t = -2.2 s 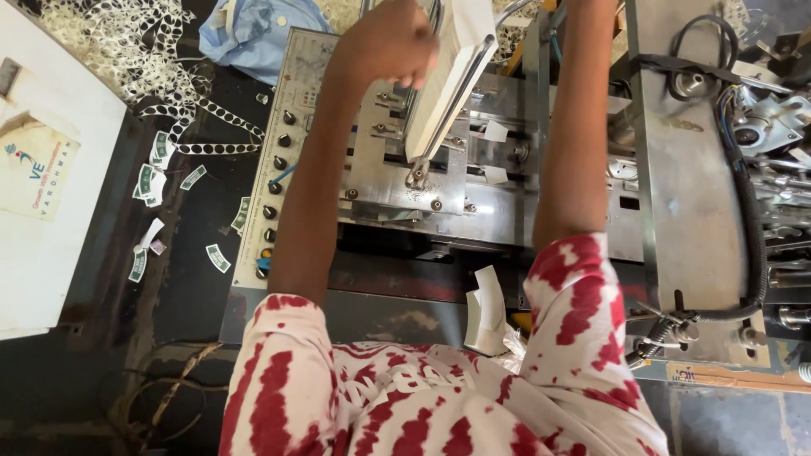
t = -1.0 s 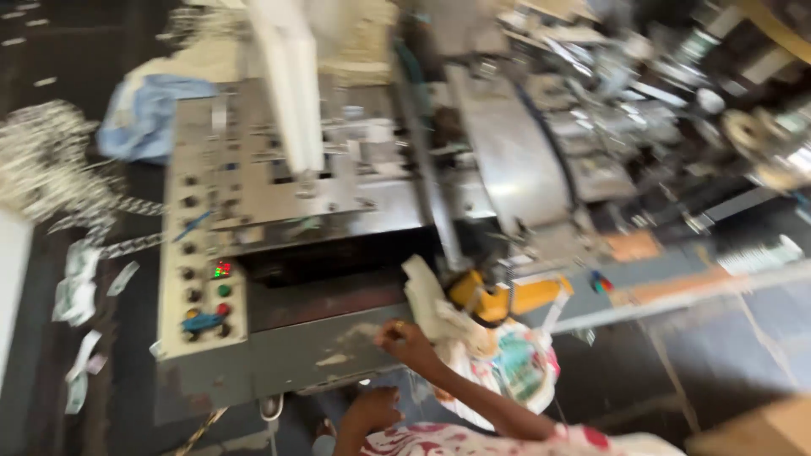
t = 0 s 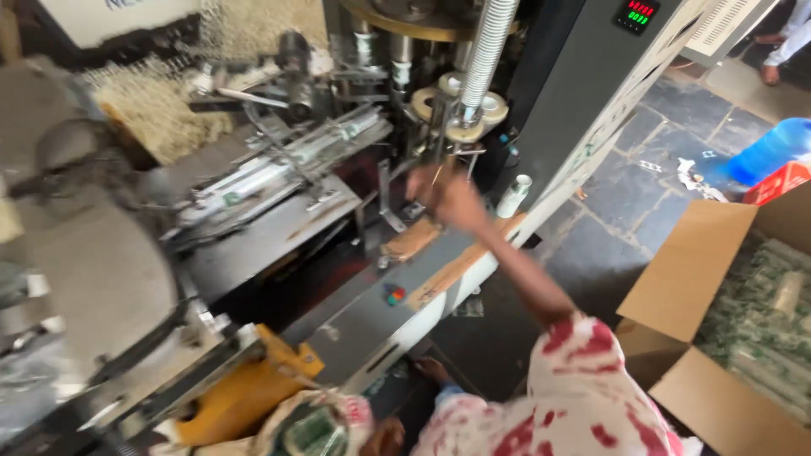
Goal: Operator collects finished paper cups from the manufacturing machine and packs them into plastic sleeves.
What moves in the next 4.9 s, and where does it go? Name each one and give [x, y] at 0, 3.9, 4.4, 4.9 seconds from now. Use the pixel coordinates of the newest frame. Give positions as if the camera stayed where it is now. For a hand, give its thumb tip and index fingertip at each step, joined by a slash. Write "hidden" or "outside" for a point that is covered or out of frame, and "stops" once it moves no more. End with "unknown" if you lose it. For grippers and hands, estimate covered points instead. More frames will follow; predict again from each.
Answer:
stack of white and green paper cups: [488, 48] [428, 103] [423, 101] [168, 318]
right hand: [421, 197]/[424, 195] [408, 168]/[421, 136] [409, 146]/[415, 119] [395, 147]/[421, 76]

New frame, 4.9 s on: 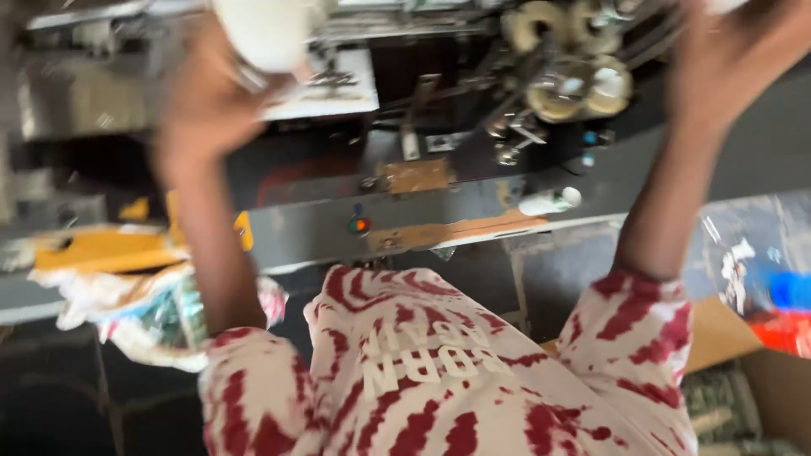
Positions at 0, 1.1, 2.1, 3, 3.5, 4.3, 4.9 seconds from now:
stack of white and green paper cups: [266, 28] [334, 99] [361, 145] [331, 146] [328, 167] stops
stack of white and green paper cups: hidden hidden [301, 151] [300, 154] [295, 153] [301, 169] [301, 169]
left hand: [296, 77]/[267, 18] [319, 159]/[291, 126] [312, 164]/[289, 132] [309, 165]/[289, 133] [306, 172]/[271, 125] [285, 261]/[266, 247] [199, 307]/[176, 302]
right hand: [652, 12]/outside [290, 150]/[299, 131] [343, 188]/[343, 161] [327, 141]/[334, 113] [304, 163]/[301, 140] [360, 127]/[365, 108] [287, 275]/[284, 270]

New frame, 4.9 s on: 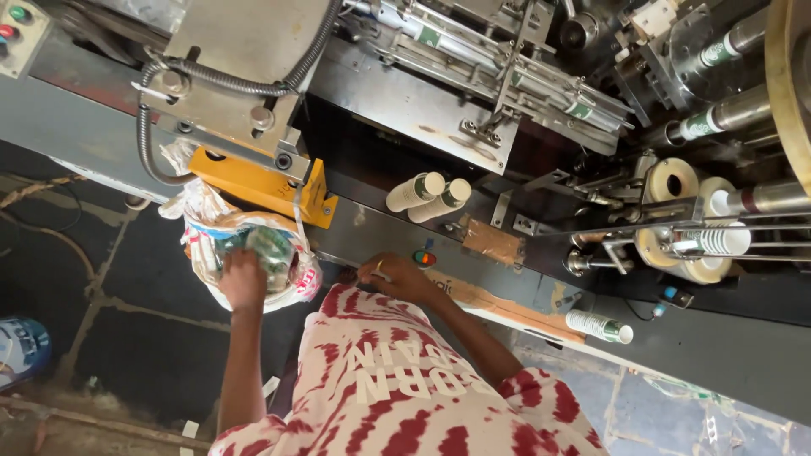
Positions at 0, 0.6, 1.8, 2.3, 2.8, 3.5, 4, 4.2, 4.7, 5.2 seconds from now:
clear plastic sleeve with green print: [260, 251] [248, 273] [405, 265] [508, 264] [506, 271] [442, 272] [432, 262] [420, 258] [421, 294] [425, 253]
left hand: [264, 267]/[250, 254] [250, 295]/[256, 291] [352, 224]/[359, 220] [458, 303]/[462, 245] [388, 242]/[387, 242] [385, 233]/[383, 242] [406, 245]/[410, 246] [429, 277]/[423, 282] [430, 280]/[426, 291] [422, 272]/[426, 268]
right hand: [366, 279]/[363, 273] [265, 305]/[243, 285] [457, 280]/[456, 281] [496, 250]/[486, 250] [594, 282]/[592, 280] [500, 282]/[520, 288] [465, 281]/[467, 289] [428, 299]/[428, 298] [424, 296]/[433, 298] [456, 280]/[462, 294]

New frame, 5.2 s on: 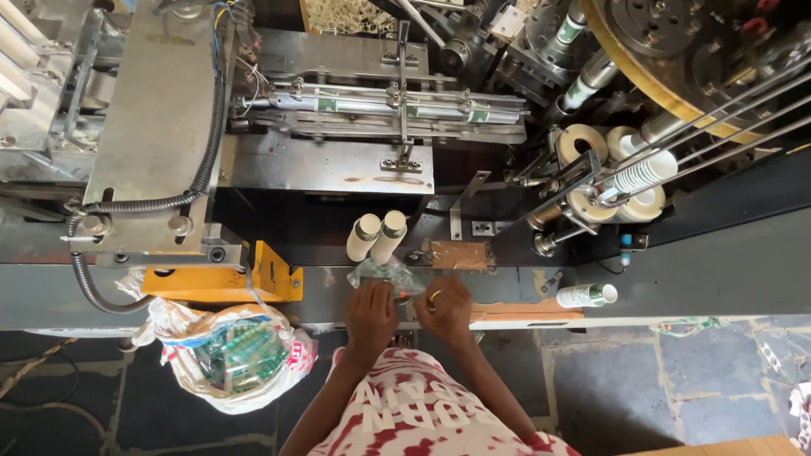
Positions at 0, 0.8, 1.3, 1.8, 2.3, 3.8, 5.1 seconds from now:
stack of white and green paper cups: [388, 237] [388, 237] [388, 237] [388, 237] [388, 237] [438, 308] [480, 289]
clear plastic sleeve with green print: [387, 279] [420, 291] [415, 315] [423, 356] [421, 305] [456, 286] [477, 296]
left hand: [391, 297]/[392, 292] [413, 294]/[402, 298] [409, 309]/[415, 298] [414, 372]/[399, 366] [410, 304]/[408, 287] [449, 302]/[457, 280] [468, 278]/[473, 278]
right hand: [423, 293]/[431, 304] [416, 309]/[427, 320] [421, 346]/[418, 337] [442, 376]/[459, 370] [440, 279]/[440, 288] [448, 277]/[454, 271] [495, 310]/[488, 321]

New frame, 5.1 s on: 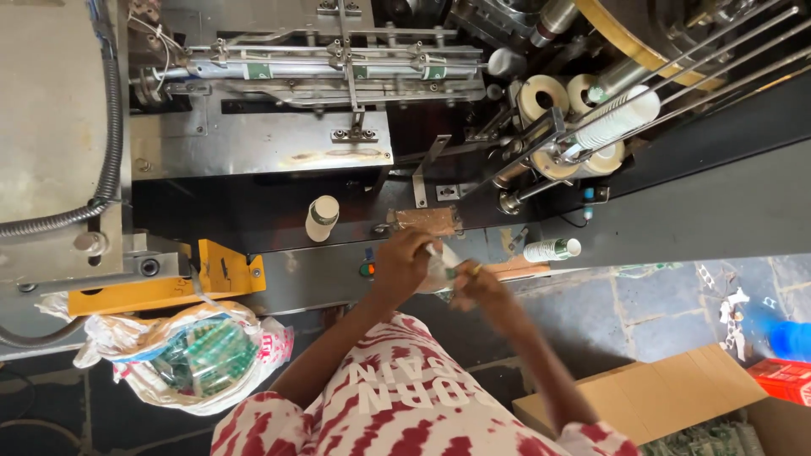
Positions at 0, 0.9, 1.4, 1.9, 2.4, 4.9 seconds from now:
stack of white and green paper cups: [441, 266] [458, 281] [478, 262] [413, 266] [406, 297] hidden
clear plastic sleeve with green print: [441, 266] [454, 275] [470, 259] [412, 264] [405, 291] hidden
left hand: [429, 249]/[434, 248] [430, 254]/[440, 236] [416, 248]/[418, 240] [413, 280]/[411, 275] [410, 272]/[415, 265] [102, 383]/[122, 375]
right hand: [461, 277]/[455, 288] [443, 243]/[448, 232] [417, 259]/[421, 246] [426, 263]/[431, 251] [416, 277]/[417, 275] [277, 332]/[253, 305]

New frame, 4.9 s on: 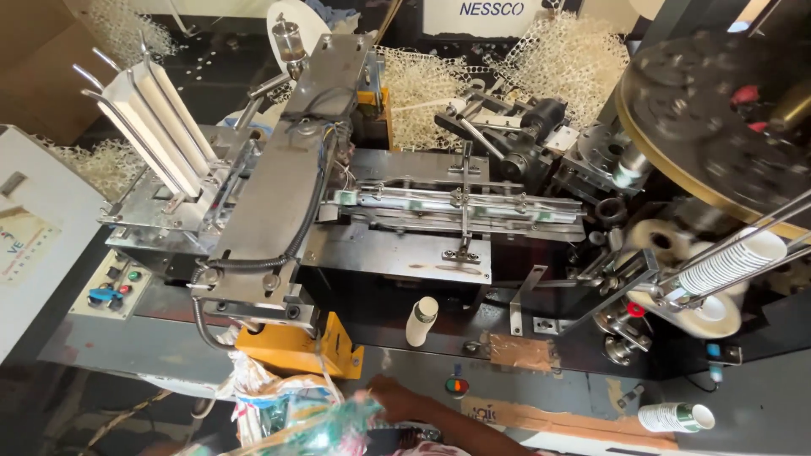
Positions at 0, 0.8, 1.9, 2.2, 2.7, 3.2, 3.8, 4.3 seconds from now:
stack of white and green paper cups: [421, 320] [421, 320] [421, 320] [421, 320] [421, 320] [421, 320] [421, 320] [422, 341]
clear plastic sleeve with green print: [323, 428] [452, 389] [503, 376] [462, 385] [460, 402] [466, 453] [449, 402] [410, 354]
left hand: [238, 418]/[250, 419] [442, 370]/[445, 387] [393, 364]/[391, 372] [437, 381]/[433, 384] [453, 413]/[460, 407] outside [438, 388]/[435, 371] [409, 331]/[403, 334]
right hand: [369, 429]/[357, 396] [467, 385]/[477, 364] [632, 385]/[631, 381] [500, 404]/[501, 404] [471, 428]/[477, 424] outside [481, 369]/[478, 374] [423, 331]/[421, 323]

